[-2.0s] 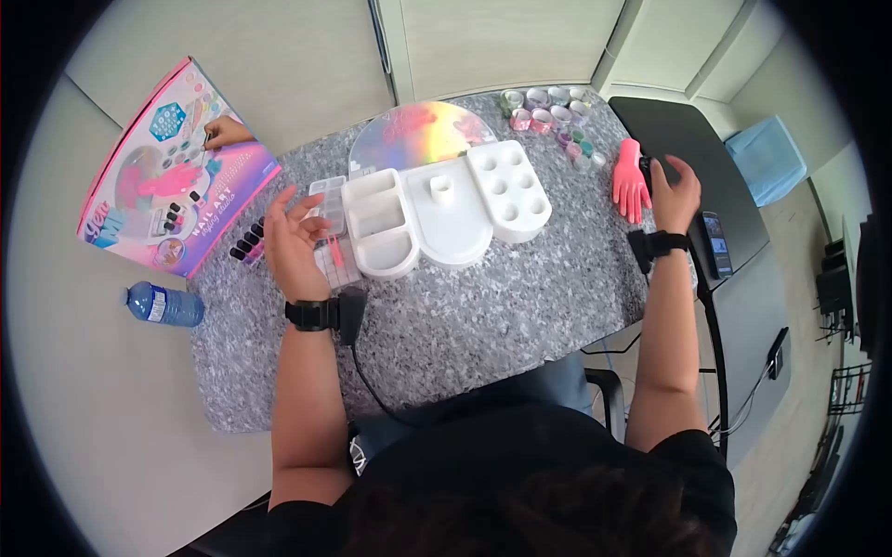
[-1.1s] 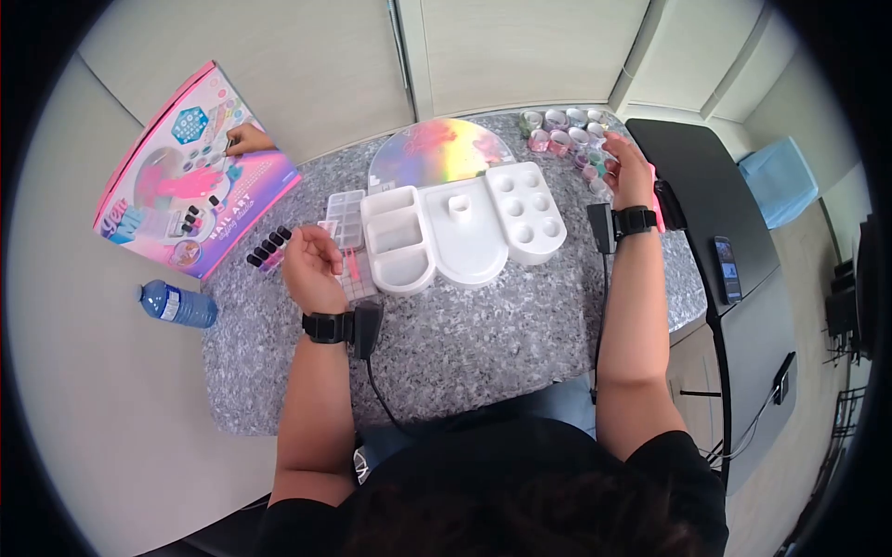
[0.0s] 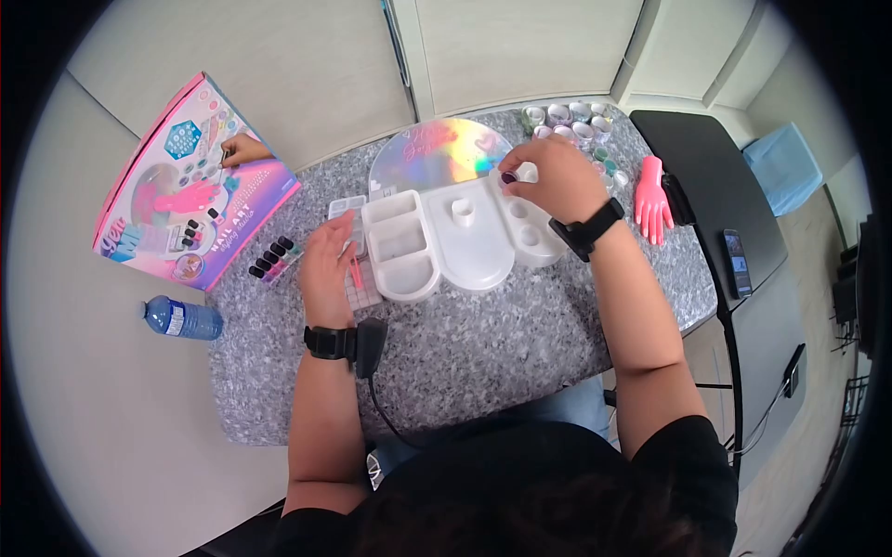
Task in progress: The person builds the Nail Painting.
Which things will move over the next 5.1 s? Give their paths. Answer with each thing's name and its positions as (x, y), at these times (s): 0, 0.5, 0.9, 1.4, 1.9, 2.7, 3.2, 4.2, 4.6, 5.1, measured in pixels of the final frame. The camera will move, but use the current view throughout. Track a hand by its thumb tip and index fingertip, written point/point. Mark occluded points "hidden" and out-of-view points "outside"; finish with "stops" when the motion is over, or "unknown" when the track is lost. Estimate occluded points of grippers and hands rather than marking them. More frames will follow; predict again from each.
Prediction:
green glitter pot: (599, 155) (599, 155) (599, 155) (596, 153) (536, 175) stops
pink glitter pot: (596, 169) (596, 169) (596, 169) (596, 169) (582, 176) (548, 190) (521, 205) stops
teal glitter pot: (609, 166) (609, 166) (609, 166) (609, 166) (609, 166) (609, 166) (609, 166) (550, 197) stops
left hand: (312, 228)/(337, 219) (323, 225)/(353, 209) stops
right hand: (513, 183)/(509, 167) (511, 181)/(510, 165) (596, 154)/(595, 147) (593, 157)/(596, 149) (544, 181)/(541, 165) (553, 192)/(550, 175) (527, 213)/(523, 195) (556, 204)/(554, 188) (558, 206)/(551, 190) (597, 189)/(593, 172)

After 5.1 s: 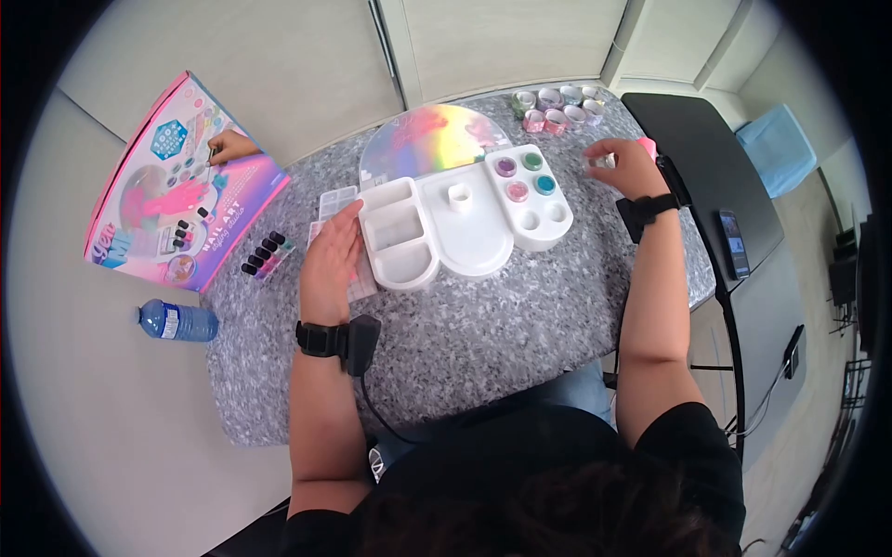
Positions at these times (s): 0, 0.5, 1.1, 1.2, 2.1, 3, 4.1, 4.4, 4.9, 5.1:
silver glitter pot: (595, 163) (527, 219) stops
white glitter pot: (610, 162) (610, 162) (610, 162) (607, 164) (566, 192) (558, 210) hidden hidden hidden hidden
purple nail polish bottle: (254, 272) (254, 272) (254, 272) (254, 272) (254, 272) (254, 272) (255, 273) (299, 260) (374, 265) (376, 268)
right hand: (591, 171)/(587, 155) (540, 227)/(536, 209) (581, 154)/(591, 130) (611, 153)/(626, 136) (575, 197)/(572, 176) (565, 219)/(559, 197) (521, 254)/(495, 166) stops

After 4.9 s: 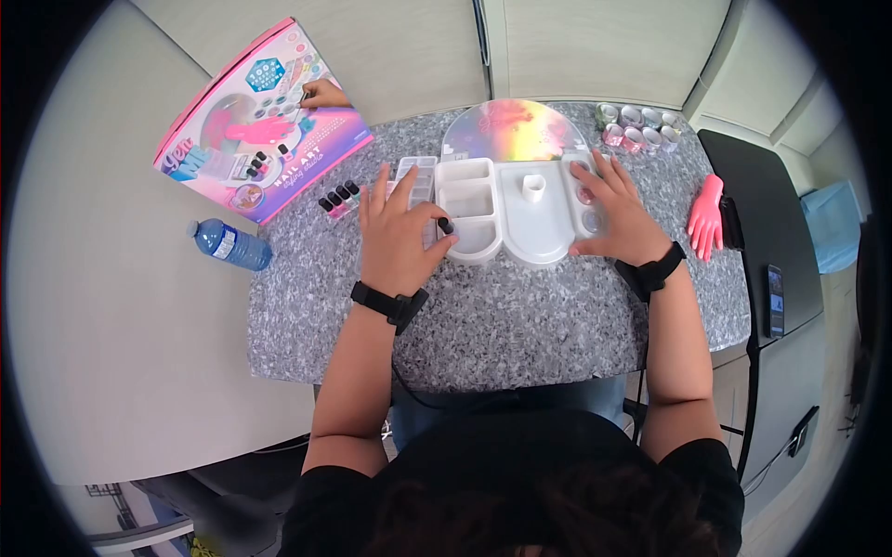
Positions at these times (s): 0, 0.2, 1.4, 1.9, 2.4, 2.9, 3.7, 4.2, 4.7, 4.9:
pink nail polish bottle: (330, 209) (330, 209) (461, 226) stops
bright pink nail polish bottle: (339, 202) (339, 202) (339, 202) (335, 200) (444, 207) (474, 224) stops
white nail polish bottle: (347, 196) (347, 196) (347, 196) (347, 196) (347, 196) (347, 196) (442, 198) (485, 214) (486, 220) (489, 221)
left hand: (450, 236)/(440, 217) (438, 231)/(424, 192) (467, 233)/(459, 222) (340, 195)/(318, 183) (445, 208)/(430, 188) (477, 226)/(465, 203) (440, 199)/(430, 185) (487, 217)/(480, 207) (485, 224)/(482, 214) (491, 228)/(484, 210)
right hand: (578, 250)/(574, 163) (577, 251)/(574, 164) (634, 150)/(609, 148) (635, 149)/(609, 149) (635, 150)/(608, 148) (633, 152)/(607, 150) (631, 152)/(606, 152) stops

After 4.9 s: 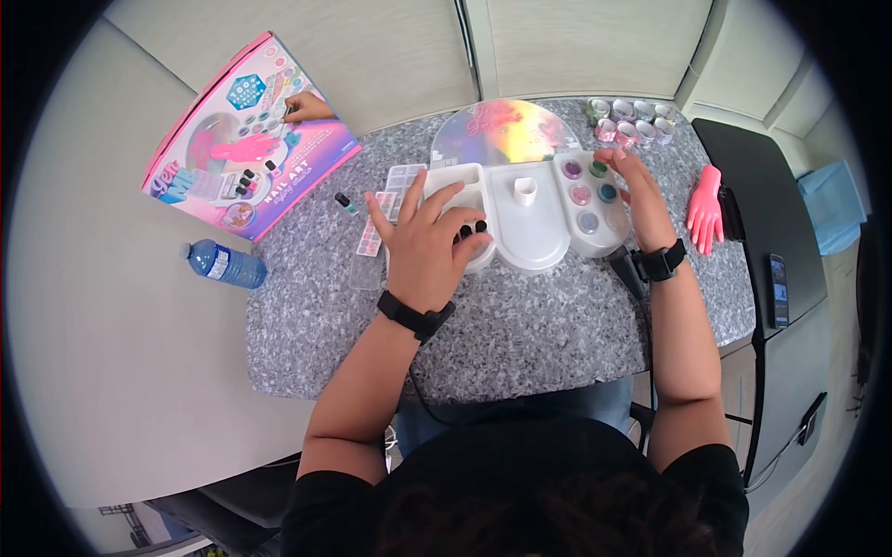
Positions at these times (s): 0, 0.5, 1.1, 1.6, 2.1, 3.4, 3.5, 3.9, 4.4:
teal nail polish bottle: (346, 203) (344, 201) (454, 256) (445, 250) (460, 247) stops
green nail foil roll: (598, 109) (598, 109) (598, 109) (598, 109) (598, 109) (527, 317) stops
lilac nail foil roll: (622, 109) (622, 109) (622, 109) (622, 109) (622, 109) (544, 291) (545, 289) (544, 283) (517, 312)
left hand: (484, 235)/(475, 217) (352, 197)/(340, 192) (458, 269)/(455, 248) (464, 258)/(455, 241) (448, 236)/(438, 222) (463, 247)/(473, 247) (472, 258)/(479, 255) (492, 298)/(503, 282) (494, 325)/(498, 312)
right hand: (619, 150)/(599, 151) (616, 150)/(594, 152) (616, 151)/(595, 157) (613, 152)/(594, 158) (629, 114)/(614, 111) (555, 319)/(544, 310) (562, 317)/(551, 302) (568, 307)/(552, 294) (543, 345)/(534, 330)

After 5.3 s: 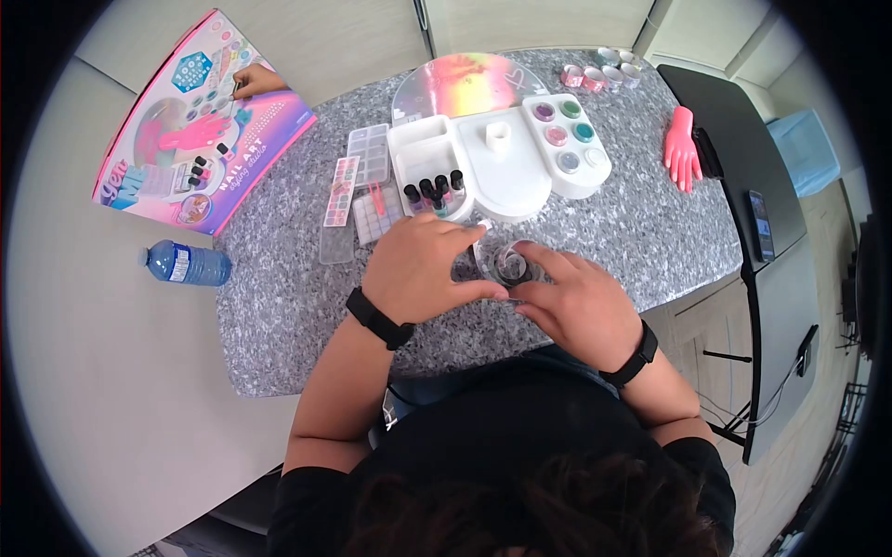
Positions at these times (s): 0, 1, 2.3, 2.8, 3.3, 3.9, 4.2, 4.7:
pale blue nail foil roll: (608, 57) (608, 57) (585, 216) (585, 262) (511, 279) (516, 267) (515, 273) (506, 276)
yellow nail foil roll: (627, 57) (627, 57) (602, 174) (602, 229) stops
left hand: (495, 295)/(477, 228) (484, 250)/(480, 236) (486, 240)/(483, 228) (502, 263)/(510, 248) (483, 276)/(484, 266) (481, 271)/(475, 259) (478, 273)/(473, 264) (482, 294)/(485, 275)
right hand: (525, 308)/(524, 295) (562, 249)/(558, 225) (639, 226)/(604, 199) (593, 292)/(583, 268) (532, 314)/(534, 299) (536, 305)/(544, 291) (537, 313)/(542, 299) (540, 312)/(535, 299)

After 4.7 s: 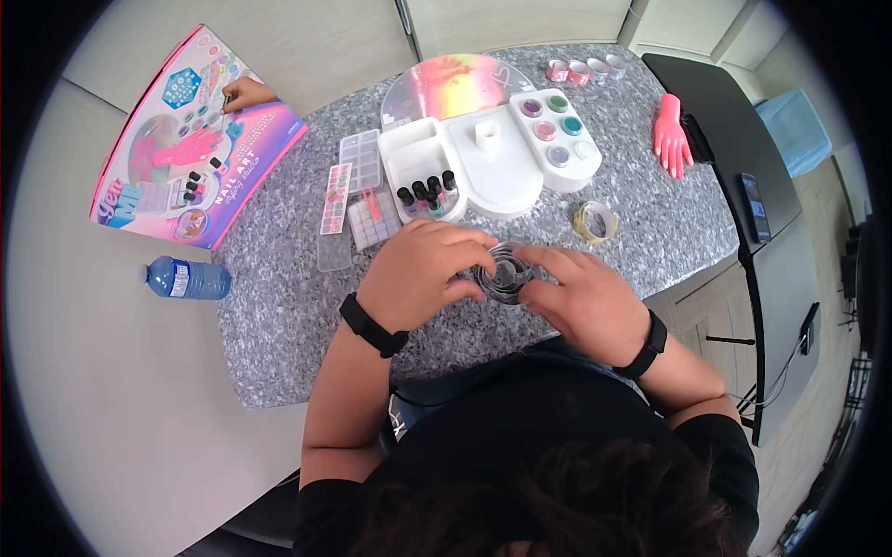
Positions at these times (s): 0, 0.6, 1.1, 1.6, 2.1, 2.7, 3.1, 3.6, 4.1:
yellow nail foil roll: (595, 221) (595, 221) (595, 221) (595, 221) (528, 257) (508, 272) (509, 280) (514, 284) (496, 271)
left hand: (481, 292)/(482, 273) (483, 286)/(484, 277) (484, 284)/(484, 277) (489, 294)/(494, 265) (505, 299)/(524, 248) (471, 271)/(476, 263) (471, 274)/(473, 269) (485, 299)/(475, 277) (481, 299)/(483, 258)
right hand: (539, 307)/(534, 294) (558, 292)/(536, 281) (558, 277)/(540, 265) (553, 263)/(555, 249) (541, 280)/(539, 264) (527, 301)/(530, 283) (528, 305)/(535, 288) (528, 318)/(534, 305) (528, 304)/(515, 275)

